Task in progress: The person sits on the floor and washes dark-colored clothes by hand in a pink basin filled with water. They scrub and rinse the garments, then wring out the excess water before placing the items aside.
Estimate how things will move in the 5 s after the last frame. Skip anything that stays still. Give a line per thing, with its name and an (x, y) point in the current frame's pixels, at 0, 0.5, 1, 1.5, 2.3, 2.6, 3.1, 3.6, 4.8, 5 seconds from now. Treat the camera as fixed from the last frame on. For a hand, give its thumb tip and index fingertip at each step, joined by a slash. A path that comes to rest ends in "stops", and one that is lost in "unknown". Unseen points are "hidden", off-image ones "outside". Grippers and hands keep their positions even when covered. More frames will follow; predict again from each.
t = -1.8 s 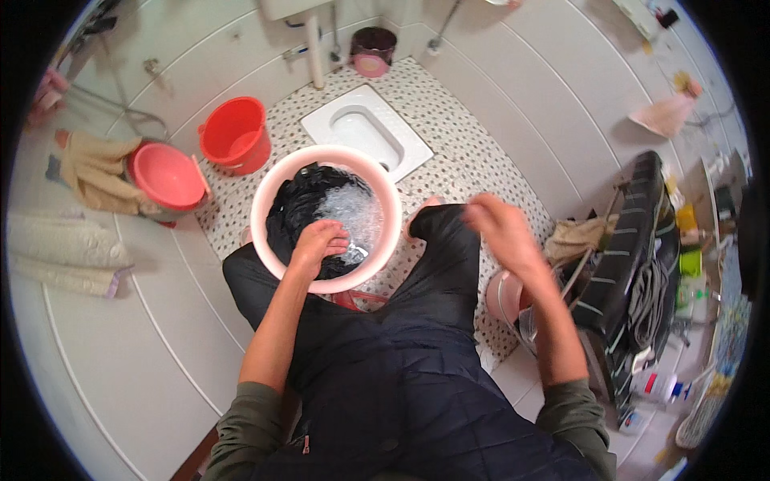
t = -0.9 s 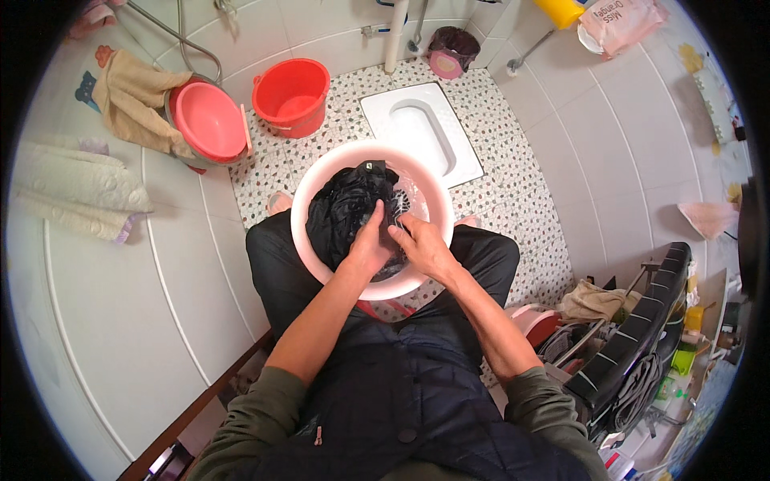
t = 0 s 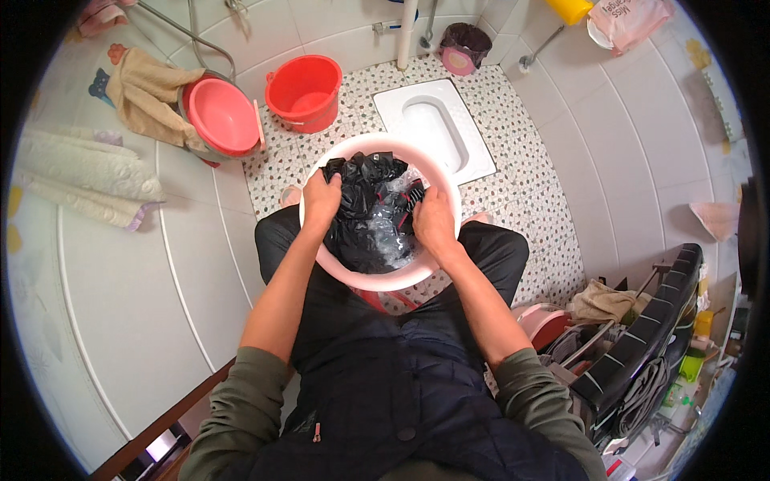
dark striped underwear: (413, 196) (403, 212) (389, 212) (395, 228) (393, 224) (392, 215) (389, 229) (404, 226) (401, 220) (396, 224)
left hand: (337, 175)/(331, 175) (391, 206)/(396, 213) (385, 211)/(395, 209) (379, 198)/(402, 208) (382, 205)/(398, 203) (391, 207)/(406, 208) (383, 203)/(401, 203) (391, 211)/(398, 213) (388, 212)/(405, 207) (384, 205)/(401, 202)
right hand: (413, 204)/(428, 191) (397, 201)/(411, 191) (388, 199)/(394, 210) (393, 190)/(401, 200) (391, 195)/(398, 203) (385, 213)/(392, 221) (389, 210)/(399, 210) (404, 185)/(410, 193) (401, 180)/(409, 188) (389, 206)/(394, 203)

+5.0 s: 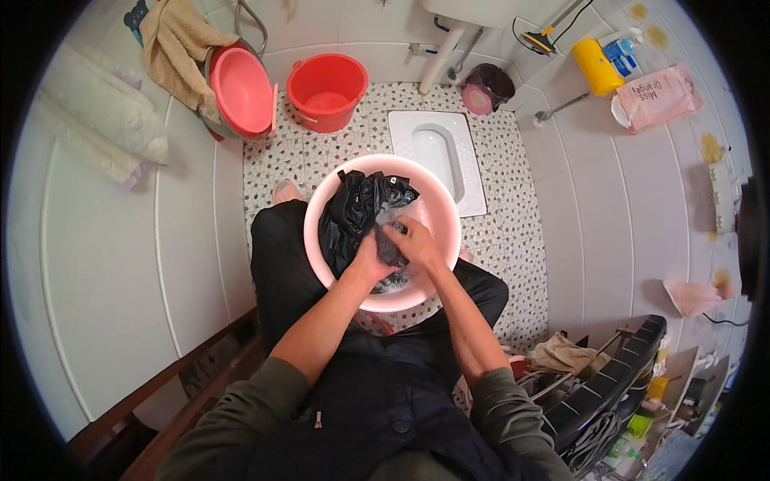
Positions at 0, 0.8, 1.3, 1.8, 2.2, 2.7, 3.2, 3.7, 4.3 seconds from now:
dark striped underwear: (389, 247) (390, 248) (384, 231) (398, 248) (392, 230) (396, 238) (385, 227) (382, 235) (390, 240)
left hand: (380, 225)/(397, 226) (378, 221)/(397, 223) (382, 230)/(395, 229) (385, 255)/(375, 249) (387, 217)/(412, 222) (389, 226)/(406, 225) (415, 253)/(413, 254) (388, 227)/(401, 226) (391, 227)/(406, 225)
right hand: (388, 229)/(391, 226) (390, 217)/(396, 218) (390, 223)/(394, 227) (408, 211)/(417, 204) (394, 234)/(400, 231) (407, 214)/(411, 219) (383, 232)/(386, 239) (390, 222)/(393, 224) (402, 210)/(403, 215)

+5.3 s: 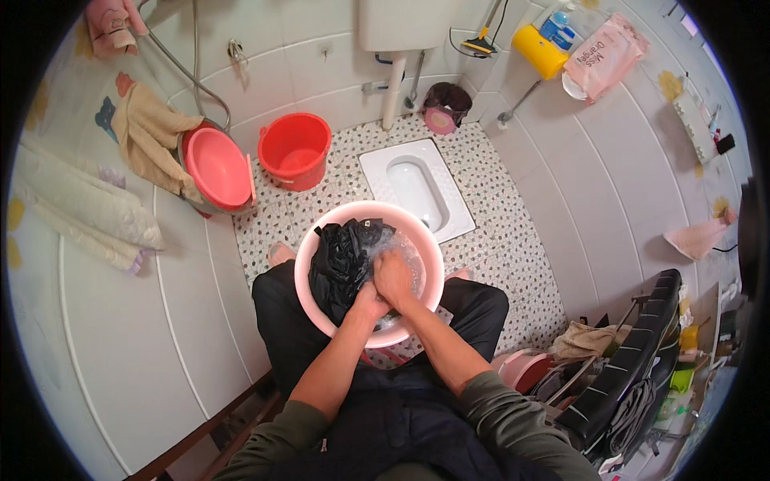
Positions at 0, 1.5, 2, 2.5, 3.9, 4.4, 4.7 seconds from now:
dark striped underwear: (377, 272) (388, 283) (379, 285) (379, 274) (394, 288) (392, 286) (394, 278)
left hand: (377, 272)/(394, 266) (381, 274)/(392, 268) (382, 271)/(395, 267) (378, 264)/(398, 265) (404, 283)/(403, 272) (374, 273)/(402, 297) (400, 304)/(397, 282)
right hand: (378, 258)/(381, 260) (386, 253)/(392, 260) (381, 262)/(387, 269) (376, 278)/(382, 281) (395, 258)/(397, 260) (388, 256)/(390, 254) (371, 290)/(378, 295)

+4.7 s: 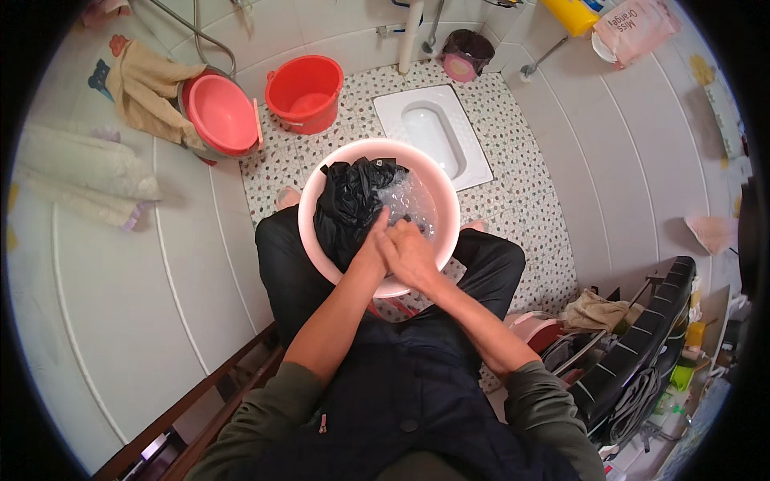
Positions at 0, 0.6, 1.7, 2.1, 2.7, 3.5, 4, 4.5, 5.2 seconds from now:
dark striped underwear: (407, 222) (387, 233) (398, 240) (404, 225) (409, 220) (390, 231) (400, 231) (396, 224) (411, 214)
left hand: (412, 250)/(410, 227) (383, 212)/(404, 210) (388, 219)/(399, 214) (385, 230)/(391, 225) (386, 219)/(397, 212) (383, 212)/(397, 213) (393, 215)/(399, 213) (399, 232)/(398, 217) (394, 211)/(385, 198)
right hand: (381, 234)/(389, 239) (389, 221)/(393, 226) (396, 190)/(398, 198) (369, 224)/(374, 229) (377, 211)/(382, 216) (400, 207)/(406, 211) (406, 198)/(412, 204) (404, 231)/(413, 212) (441, 204)/(433, 194)

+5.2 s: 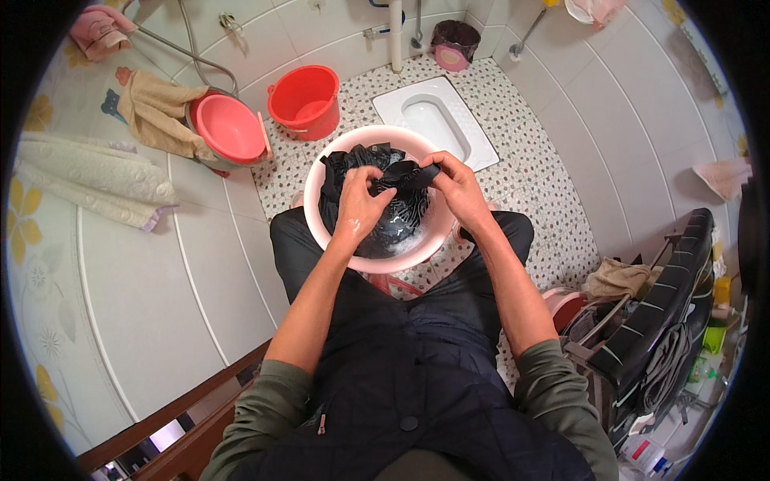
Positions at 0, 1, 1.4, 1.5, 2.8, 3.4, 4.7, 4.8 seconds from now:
dark striped underwear: (407, 190) (381, 180) (378, 188) (376, 188) (419, 181) (401, 212) (400, 203) (386, 210)
left hand: (391, 191)/(381, 179) (362, 148)/(373, 150) (369, 143)/(388, 146) (365, 142)/(386, 143) (411, 211)/(393, 152) (403, 204)/(397, 206) (391, 198)/(405, 195) (391, 199)/(409, 197)
right hand: (432, 175)/(423, 167) (442, 162)/(443, 162) (390, 199)/(393, 190) (385, 205)/(390, 192) (426, 136)/(418, 141) (403, 180)/(415, 177) (374, 207)/(385, 212) (382, 190)/(390, 199)

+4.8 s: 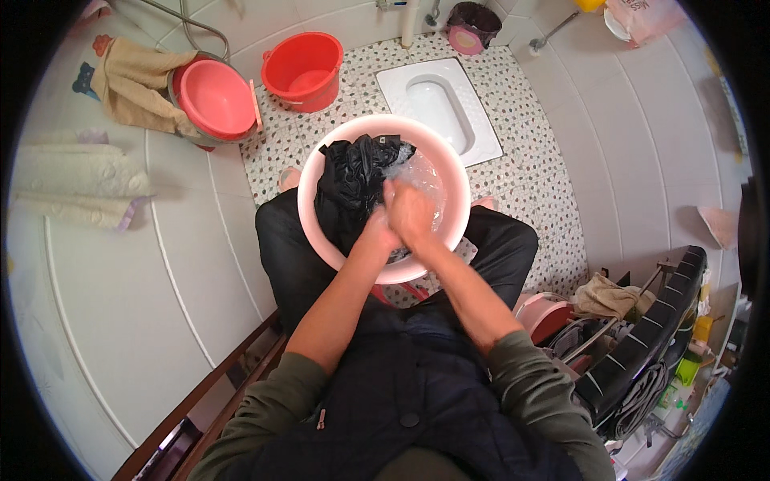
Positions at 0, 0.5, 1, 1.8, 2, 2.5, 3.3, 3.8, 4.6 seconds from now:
dark striped underwear: (387, 204) (400, 208) (404, 212) (401, 217) (404, 211) (387, 205) (390, 201) (402, 209) (402, 211)
left hand: (393, 193)/(412, 191) (387, 181)/(410, 183) (392, 198)/(413, 194) (390, 196)/(411, 193) (385, 198)/(407, 193) (391, 195)/(407, 190) (392, 196)/(408, 191) (390, 185)/(413, 180) (385, 195)/(407, 209)
right hand: (386, 185)/(394, 195) (401, 180)/(405, 180) (404, 172)/(409, 179) (398, 169)/(403, 180) (402, 169)/(407, 174) (392, 186)/(398, 192) (391, 194)/(399, 202) (399, 180)/(404, 181) (410, 164)/(411, 172)

